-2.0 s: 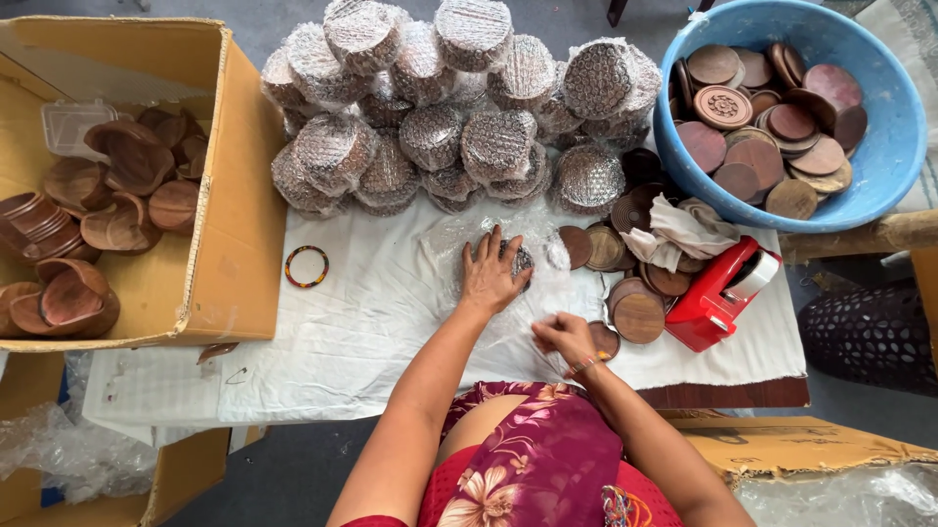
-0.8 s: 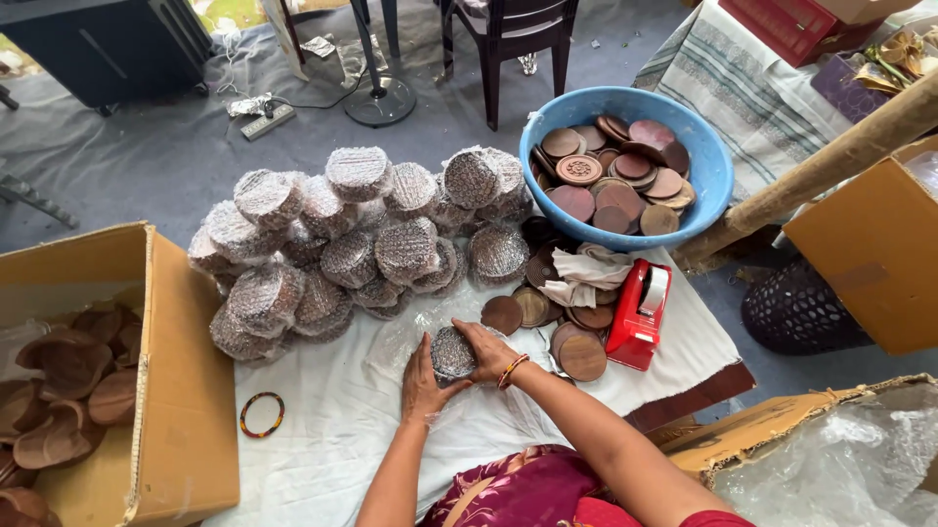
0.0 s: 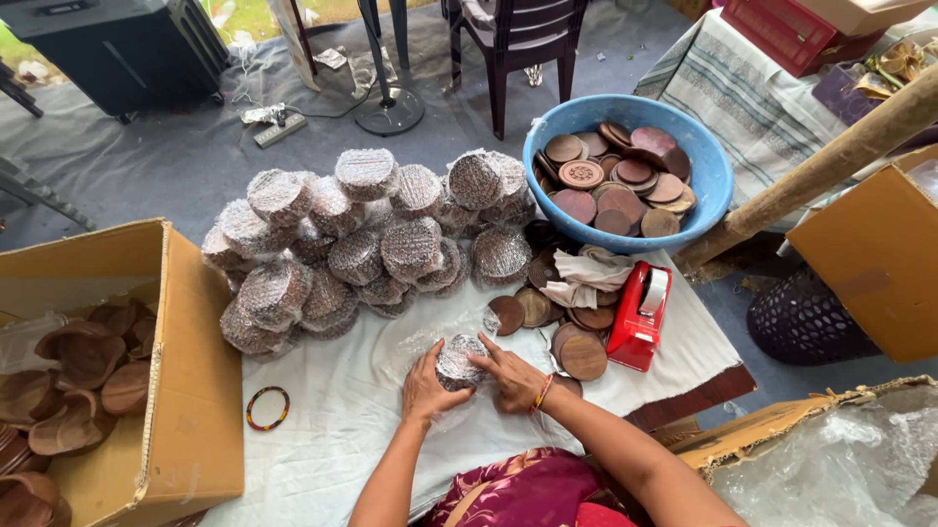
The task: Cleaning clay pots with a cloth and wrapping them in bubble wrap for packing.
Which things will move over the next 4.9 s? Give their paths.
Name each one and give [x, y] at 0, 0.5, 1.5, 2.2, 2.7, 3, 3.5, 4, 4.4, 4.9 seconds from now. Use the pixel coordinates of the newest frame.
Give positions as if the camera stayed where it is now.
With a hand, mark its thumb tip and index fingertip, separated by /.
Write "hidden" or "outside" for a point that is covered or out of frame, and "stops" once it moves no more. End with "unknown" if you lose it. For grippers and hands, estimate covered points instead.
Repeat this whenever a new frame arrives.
round brown wooden coaster set: [460, 365] [468, 361] [440, 378] [448, 364] [444, 363] [439, 360] [437, 367] [439, 368] [438, 369] [444, 375]
clear bubble wrap sheet: [444, 356] [460, 377] [427, 385] [418, 382] [428, 372] [431, 366] [418, 368] [423, 367] stops
left hand: [470, 392]/[438, 337] [436, 349]/[438, 339] [425, 368]/[421, 368] [459, 381]/[442, 357] [467, 378]/[439, 363] [459, 372]/[431, 357] [443, 377]/[438, 356] [442, 366]/[437, 364] [461, 386]/[427, 350] [450, 368]/[432, 349]
right hand: [503, 391]/[470, 349] [491, 367]/[473, 323] [436, 380]/[456, 353] [494, 332]/[494, 326] [497, 334]/[498, 330] [502, 345]/[512, 355] [460, 396]/[473, 390] [468, 376]/[476, 367] [439, 340]/[437, 348] [424, 335]/[426, 321]

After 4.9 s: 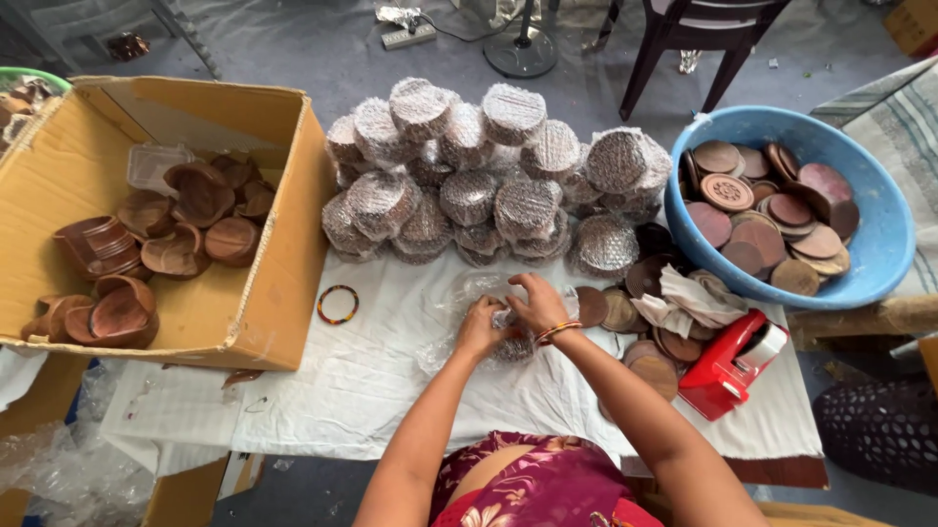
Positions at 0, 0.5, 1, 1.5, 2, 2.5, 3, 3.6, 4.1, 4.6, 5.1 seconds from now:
clear bubble wrap sheet: [495, 319] [492, 319] [495, 313] [498, 311] [497, 312] [497, 311] [497, 310] [498, 315] [500, 312] [506, 316] [515, 321]
left hand: [519, 334]/[507, 309] [518, 327]/[498, 301] [520, 326]/[483, 299] [495, 303]/[476, 290] [502, 316]/[496, 315] [505, 320]/[488, 302] [497, 308]/[493, 300] [504, 318]/[497, 312] [506, 321]/[498, 310] [514, 317]/[484, 310] [490, 326]/[484, 313]
right hand: [507, 294]/[512, 281] [497, 292]/[510, 282] [507, 276]/[511, 255] [510, 344]/[500, 309] [507, 342]/[498, 309] [514, 343]/[497, 303] [515, 320]/[510, 307] [514, 312]/[526, 305] [504, 282]/[513, 259] [513, 315]/[513, 308] [523, 347]/[517, 347]

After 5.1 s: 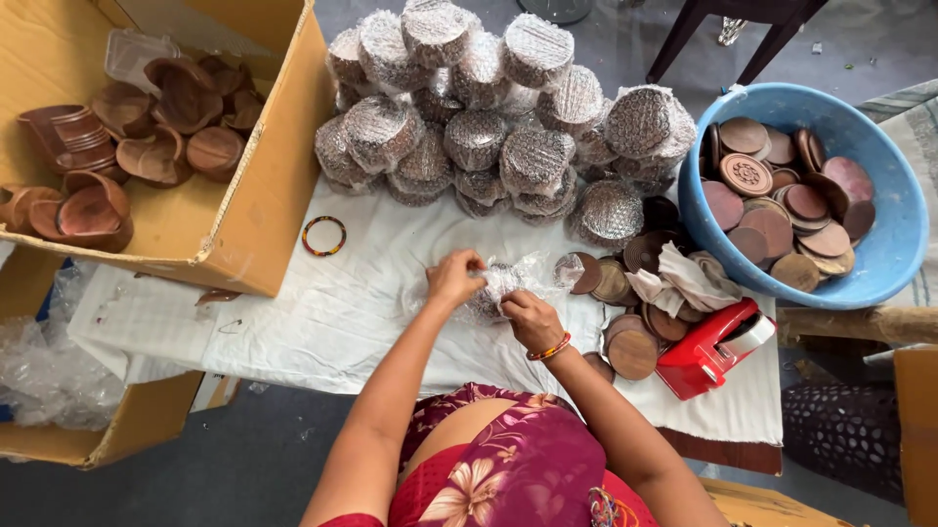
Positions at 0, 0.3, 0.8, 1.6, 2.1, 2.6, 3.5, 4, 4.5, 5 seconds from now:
round brown wooden coaster set: [498, 290] [500, 291] [501, 289] [503, 289] [504, 289] [505, 290] [508, 309] stops
left hand: [480, 284]/[475, 269] [486, 285]/[467, 229] [481, 289]/[473, 291] [498, 335]/[495, 330] [462, 288]/[463, 303] [481, 300]/[474, 302] [507, 341]/[495, 312] [516, 319]/[504, 307] [513, 310]/[495, 302] [509, 306]/[495, 299]
right hand: [511, 310]/[505, 309] [516, 316]/[508, 314] [510, 314]/[505, 312] [504, 326]/[502, 313] [512, 328]/[500, 313] [515, 328]/[506, 321] [520, 322]/[524, 299] [528, 278]/[543, 259] [524, 332]/[535, 318] [516, 305]/[524, 291]

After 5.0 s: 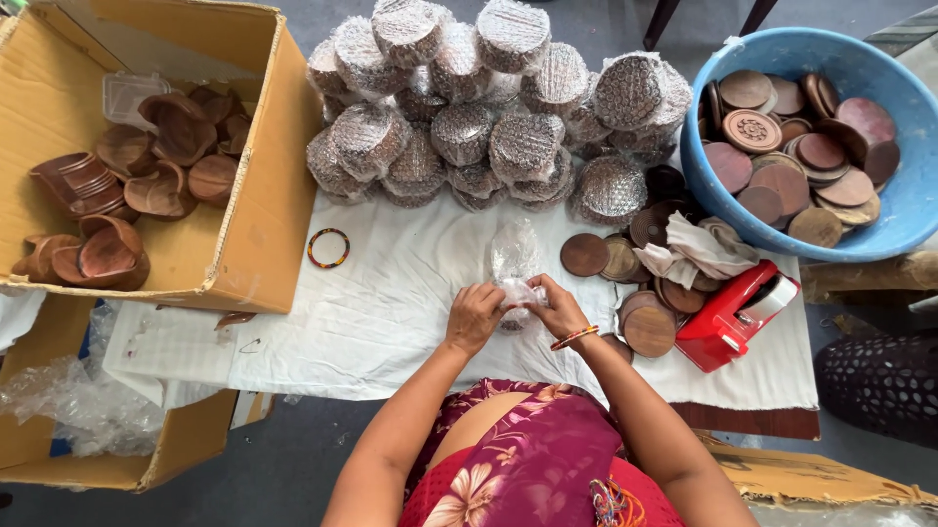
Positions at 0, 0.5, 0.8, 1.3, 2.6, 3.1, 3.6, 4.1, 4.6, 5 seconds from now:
round brown wooden coaster set: [513, 306] [512, 309] [513, 309] [513, 312] [516, 304] [509, 303] [510, 300] [514, 285] stops
left hand: [515, 307]/[500, 300] [511, 290]/[502, 287] [511, 289]/[501, 289] [511, 296]/[493, 285] [518, 300]/[514, 286] [518, 303]/[515, 287] [533, 325]/[513, 279] [533, 299]/[513, 263] [530, 299]/[511, 263] [525, 292]/[516, 265]
right hand: [522, 304]/[529, 289] [536, 310]/[550, 308] [511, 334]/[528, 289] [512, 325]/[519, 304] [548, 287]/[546, 287] [500, 243]/[515, 234] [507, 231]/[501, 229] [506, 243]/[511, 228] [540, 262]/[546, 248] [542, 275]/[542, 270]

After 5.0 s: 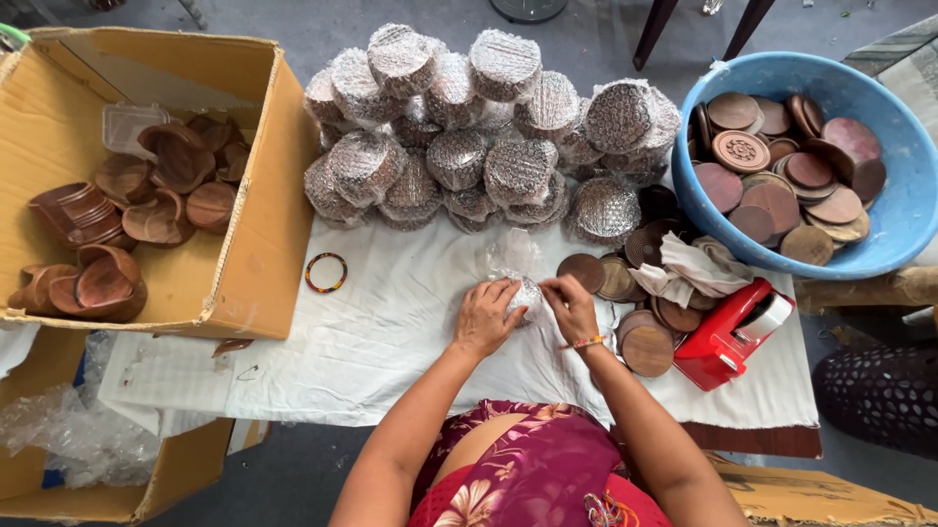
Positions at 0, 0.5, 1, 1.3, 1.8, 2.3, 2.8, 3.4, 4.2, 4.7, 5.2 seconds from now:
left hand: [526, 308]/[517, 281] [496, 282]/[489, 249] [490, 273]/[483, 259] [503, 265]/[505, 271] [508, 273]/[503, 276] [514, 290]/[507, 275] [508, 290]/[508, 283] [530, 333]/[517, 300] [530, 330]/[521, 303] [531, 331]/[520, 302] [526, 324]/[507, 312]
right hand: [543, 291]/[543, 286] [513, 313]/[514, 287] [512, 313]/[513, 284] [512, 314]/[513, 284] [512, 314]/[515, 281] [526, 273]/[542, 232] [520, 292]/[519, 281] [524, 294]/[523, 279] [530, 288]/[530, 245] [517, 283]/[511, 275] [523, 324]/[515, 310]

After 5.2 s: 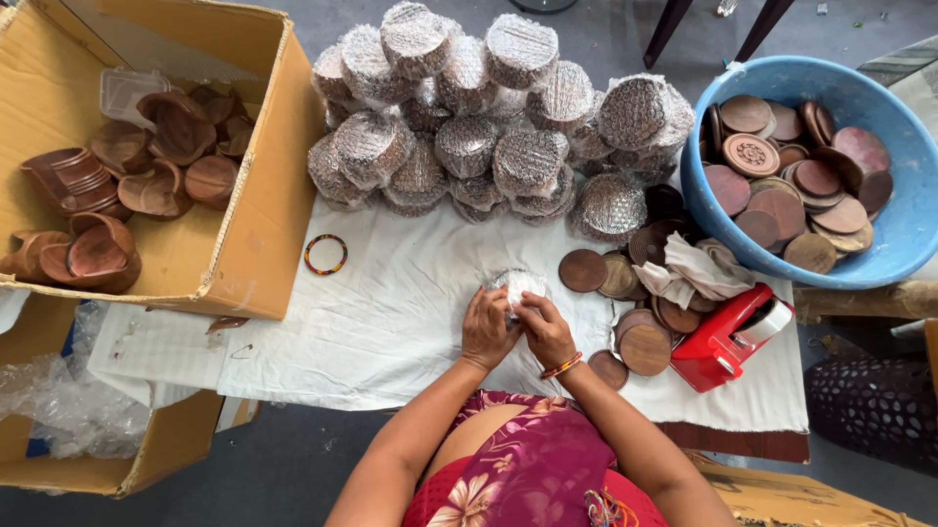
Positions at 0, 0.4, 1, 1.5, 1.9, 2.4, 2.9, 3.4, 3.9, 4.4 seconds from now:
strip of clear tape: hidden hidden hidden [746, 349] [738, 364] [727, 367] [699, 375] [701, 370] [683, 371] [536, 321]
left hand: [525, 319]/[508, 306] [520, 324]/[519, 295] [534, 325]/[522, 294] [534, 324]/[522, 296] [535, 323]/[523, 295] [536, 323]/[523, 296] [534, 325]/[521, 297] stops
right hand: [523, 319]/[516, 305] [527, 327]/[516, 314] [735, 360]/[764, 370] [752, 357]/[745, 357] [735, 382]/[721, 389] [732, 371]/[724, 375] [708, 375]/[699, 380] [705, 367]/[697, 372] [691, 366]/[680, 375] [542, 328]/[544, 329]

